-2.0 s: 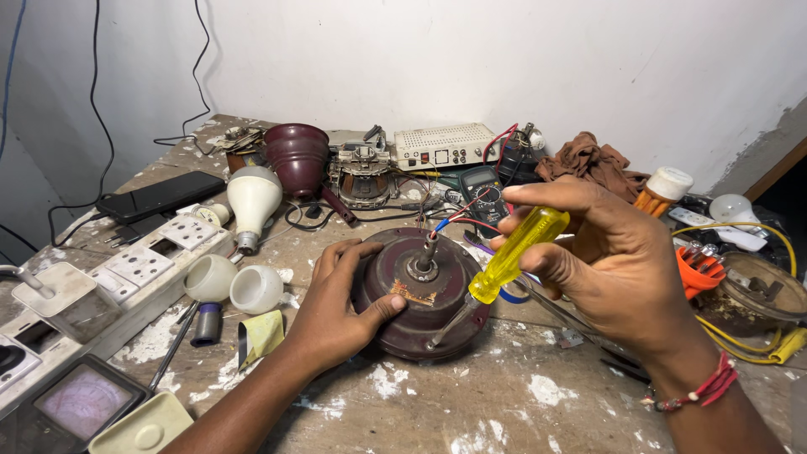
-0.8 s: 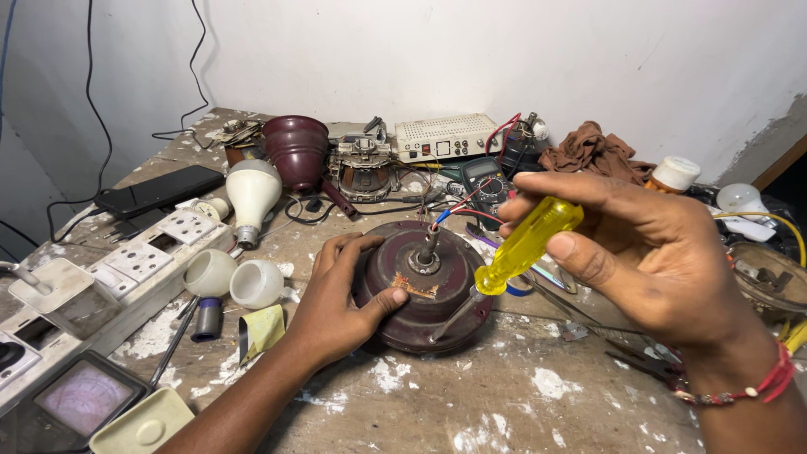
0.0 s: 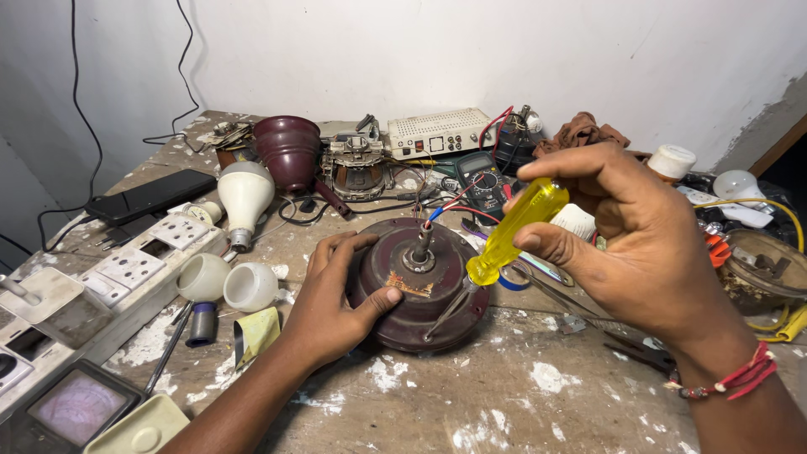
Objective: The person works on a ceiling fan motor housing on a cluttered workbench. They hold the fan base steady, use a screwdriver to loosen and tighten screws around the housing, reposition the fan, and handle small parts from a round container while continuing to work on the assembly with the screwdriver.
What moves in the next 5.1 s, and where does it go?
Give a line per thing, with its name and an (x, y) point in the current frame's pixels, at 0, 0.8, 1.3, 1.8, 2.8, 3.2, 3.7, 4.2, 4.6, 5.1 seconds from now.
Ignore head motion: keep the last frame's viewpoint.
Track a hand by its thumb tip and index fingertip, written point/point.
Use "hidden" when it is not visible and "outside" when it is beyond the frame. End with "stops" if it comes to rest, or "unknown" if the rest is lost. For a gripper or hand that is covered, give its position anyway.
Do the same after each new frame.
yellow-handled screwdriver: (499, 250) (494, 243) (488, 238) (495, 235) (498, 235) (488, 245) (484, 251) (499, 236) (491, 244) (504, 268)
right hand: (519, 241)/(524, 171) (525, 225)/(512, 157) (514, 220)/(502, 154) (517, 212)/(523, 146) (524, 207)/(533, 141) (509, 224)/(516, 154) (483, 242)/(513, 172) (521, 212)/(533, 145) (514, 227)/(513, 164) (540, 268)/(519, 223)

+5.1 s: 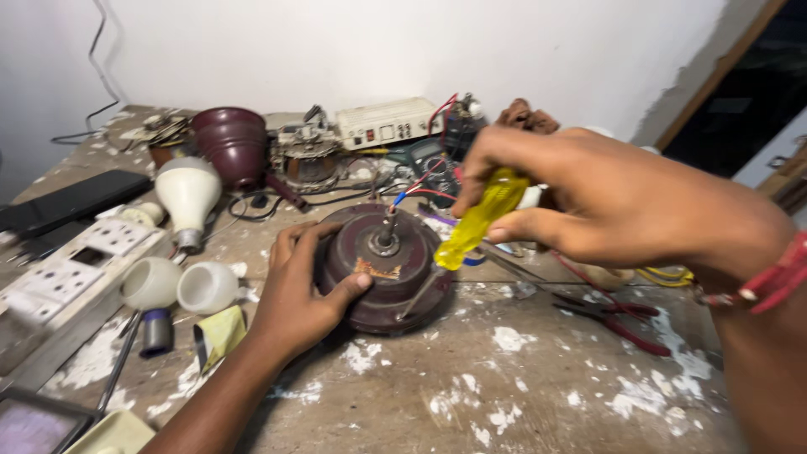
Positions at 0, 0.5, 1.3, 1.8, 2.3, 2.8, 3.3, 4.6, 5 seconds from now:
yellow-handled screwdriver: (464, 237) (443, 249) (436, 261) (439, 260) (463, 263) (443, 271) (463, 272) (490, 278) (487, 271)
right hand: (496, 234)/(474, 195) (477, 236)/(431, 225) (459, 265)/(472, 238) (469, 280)/(437, 243) (465, 290)/(444, 242) (497, 258)/(466, 244) (475, 269)/(493, 257) (497, 300)/(493, 265) (511, 286)/(519, 255)

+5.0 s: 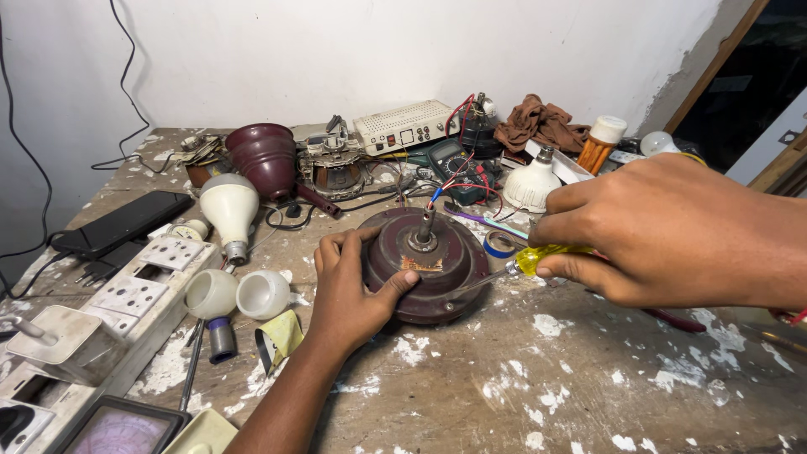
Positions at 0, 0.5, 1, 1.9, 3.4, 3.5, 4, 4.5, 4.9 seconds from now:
yellow-handled screwdriver: (533, 260) (531, 264) (512, 252) (496, 254) (493, 270) (496, 279) (484, 289) (471, 301) (494, 286)
left hand: (420, 278)/(372, 232) (420, 279)/(373, 231) (418, 285)/(371, 232) (416, 290)/(372, 232) (423, 295)/(378, 232) (423, 293)/(378, 231) (415, 289)/(372, 237) (409, 292)/(368, 235) (407, 292)/(368, 234)
right hand: (560, 272)/(562, 242) (564, 275)/(541, 245) (537, 266)/(520, 239) (527, 252)/(506, 240) (520, 272)/(535, 254) (536, 271)/(547, 257) (527, 259)/(492, 251) (509, 264)/(517, 245) (532, 273)/(522, 260)

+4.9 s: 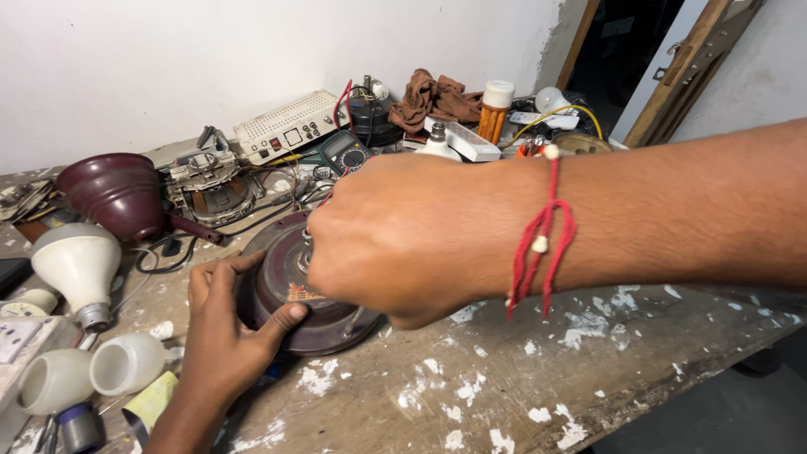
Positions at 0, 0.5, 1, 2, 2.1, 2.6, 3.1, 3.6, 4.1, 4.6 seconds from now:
maroon ceiling fan motor housing: (313, 284) (317, 280) (326, 275) stops
yellow-handled screwdriver: (369, 296) (398, 269) (423, 247) (424, 243) (422, 243) (415, 247) (396, 242) (377, 259) (401, 256) hidden
left hand: (308, 310)/(253, 255) (308, 302)/(256, 257) (321, 295)/(262, 251) (324, 293)/(263, 252) (324, 294)/(263, 253) (324, 293)/(263, 252) (323, 297)/(263, 253) (325, 295)/(266, 249) (323, 293)/(265, 249) (318, 298)/(262, 251)
right hand: (405, 274)/(394, 261) (416, 280)/(435, 244) (441, 252)/(411, 226) (444, 247)/(421, 225) (442, 247)/(418, 224) (433, 252)/(406, 230) (417, 252)/(394, 231) (390, 270)/(397, 246) (418, 282)/(343, 219) (422, 283)/(404, 270)

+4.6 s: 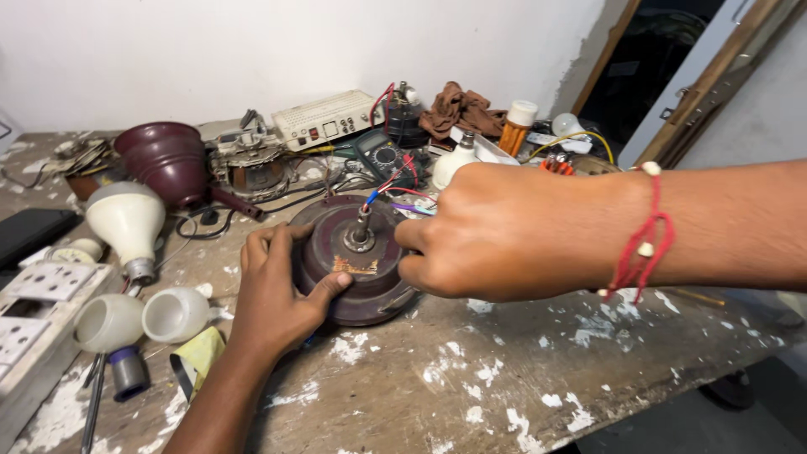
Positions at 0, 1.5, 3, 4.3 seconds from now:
yellow-handled screwdriver: hidden (453, 261) (468, 230) (482, 229)
left hand: (350, 279)/(301, 230) (345, 274)/(300, 230) (342, 274)/(294, 233) (263, 225)/(262, 249)
right hand: (467, 265)/(451, 252) (462, 272)/(443, 249) (456, 237)/(457, 222) (421, 279)/(416, 245)

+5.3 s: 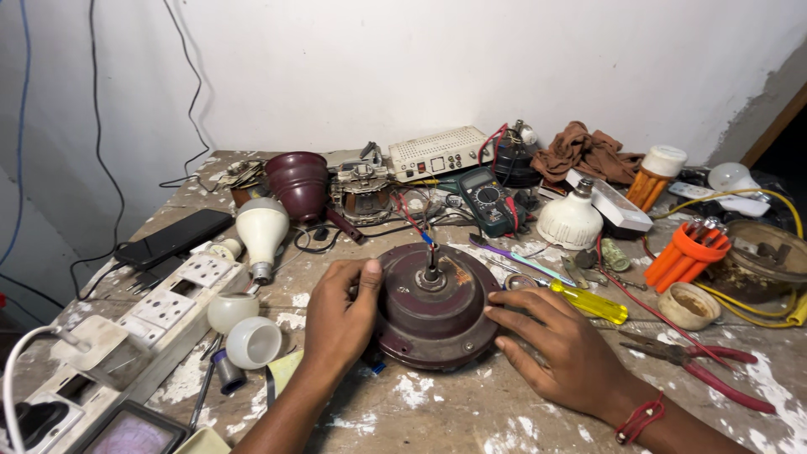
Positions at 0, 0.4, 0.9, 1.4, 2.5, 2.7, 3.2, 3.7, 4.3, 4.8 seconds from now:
maroon ceiling fan motor housing: (431, 304) (430, 307) (429, 307) (432, 303) (456, 294) (453, 296) (452, 297) (446, 300) stops
yellow-handled screwdriver: (574, 296) (574, 296) (574, 296) (574, 296) (574, 296) (574, 296) (574, 296) (574, 294) (633, 250) (607, 325)
left hand: (375, 262)/(373, 267) (362, 258)/(361, 266) (339, 245)/(363, 254) (344, 253)/(356, 264) (399, 280)/(380, 263) (397, 280)/(375, 269) (393, 281)/(371, 275) (379, 277)/(361, 265) (410, 314)/(374, 269) (426, 351)/(383, 254)
right hand: (501, 348)/(490, 311) (499, 345)/(495, 300) (466, 307)/(469, 275) (436, 259)/(441, 247) (468, 230)/(458, 236) (468, 233)/(460, 237) (465, 240)/(459, 238) (590, 309)/(593, 287) (645, 276)/(655, 242) (642, 343)/(606, 308)

